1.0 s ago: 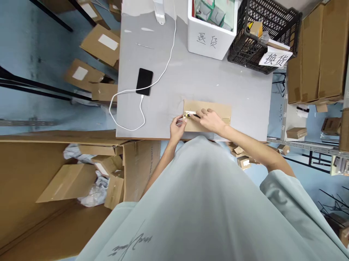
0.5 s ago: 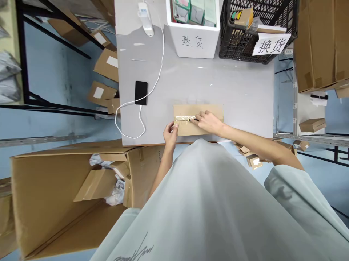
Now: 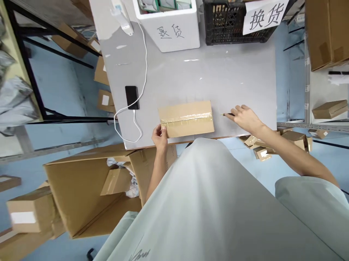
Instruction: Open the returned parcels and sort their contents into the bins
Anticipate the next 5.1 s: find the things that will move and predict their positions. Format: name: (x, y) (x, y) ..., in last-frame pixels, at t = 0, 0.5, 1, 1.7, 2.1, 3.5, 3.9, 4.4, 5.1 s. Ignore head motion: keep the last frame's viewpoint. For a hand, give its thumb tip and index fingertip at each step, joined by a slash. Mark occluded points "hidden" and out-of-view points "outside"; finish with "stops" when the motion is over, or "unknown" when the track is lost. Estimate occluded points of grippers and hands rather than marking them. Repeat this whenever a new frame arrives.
yellow and black utility knife: (232, 115) (224, 120) (222, 122) (218, 122) (218, 122) (220, 128) (218, 125) (219, 131) (220, 136)
left hand: (164, 125)/(161, 125) (195, 122)/(184, 106) (192, 118)/(192, 104) (194, 121)/(193, 105) (195, 121)/(192, 105) (196, 121)/(193, 108) (195, 118)/(192, 106) (199, 122)/(195, 108) (198, 127)/(201, 124)
right hand: (237, 115)/(226, 115) (223, 125)/(223, 117) (221, 126)/(220, 118) (217, 126)/(217, 117) (217, 127)/(217, 117) (218, 134)/(219, 124) (216, 131)/(216, 120) (220, 137)/(218, 126) (221, 142)/(219, 131)

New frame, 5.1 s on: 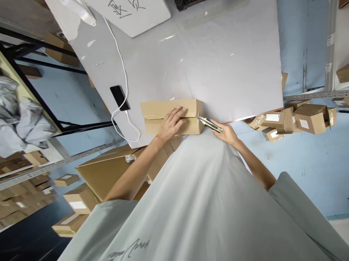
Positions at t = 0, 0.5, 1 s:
small taped cardboard parcel: (171, 117) (172, 117) (175, 108)
yellow and black utility knife: (211, 125) (211, 125) (223, 119)
left hand: (183, 119)/(187, 114) (197, 137)/(191, 120) (199, 119)/(186, 102)
right hand: (213, 132)/(209, 120) (213, 131)/(208, 120) (221, 126)/(222, 117)

